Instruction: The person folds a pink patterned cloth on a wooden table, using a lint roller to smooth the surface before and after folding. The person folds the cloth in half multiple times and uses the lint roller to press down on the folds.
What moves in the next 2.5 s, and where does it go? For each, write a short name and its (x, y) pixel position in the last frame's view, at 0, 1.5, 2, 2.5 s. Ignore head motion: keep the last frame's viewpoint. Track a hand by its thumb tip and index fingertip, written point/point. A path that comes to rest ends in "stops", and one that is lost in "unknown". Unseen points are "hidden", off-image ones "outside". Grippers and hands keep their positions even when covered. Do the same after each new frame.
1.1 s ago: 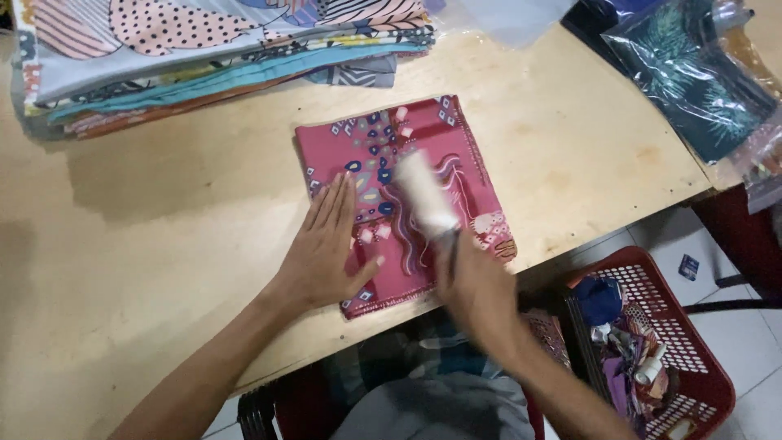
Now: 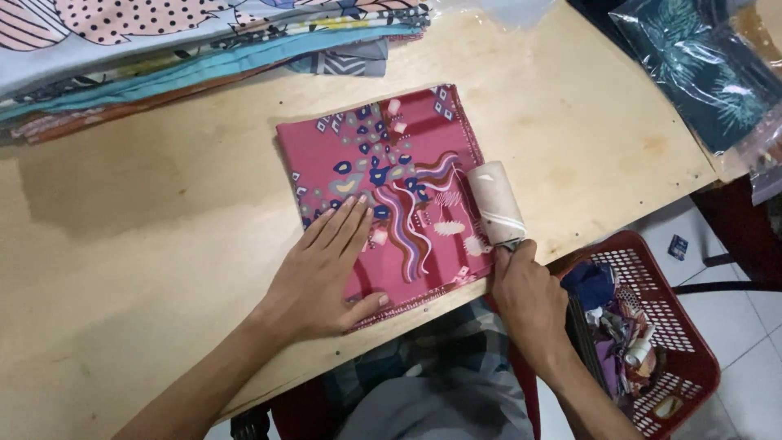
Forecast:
lint roller: (499, 208) (503, 220) (397, 270) (420, 259)
left hand: (390, 298)/(374, 215) (392, 315)/(369, 215) (392, 309)/(365, 212) (397, 304)/(365, 204)
right hand: (500, 252)/(515, 266) (510, 267)/(523, 280) (423, 328)/(436, 309) (433, 309)/(457, 308)

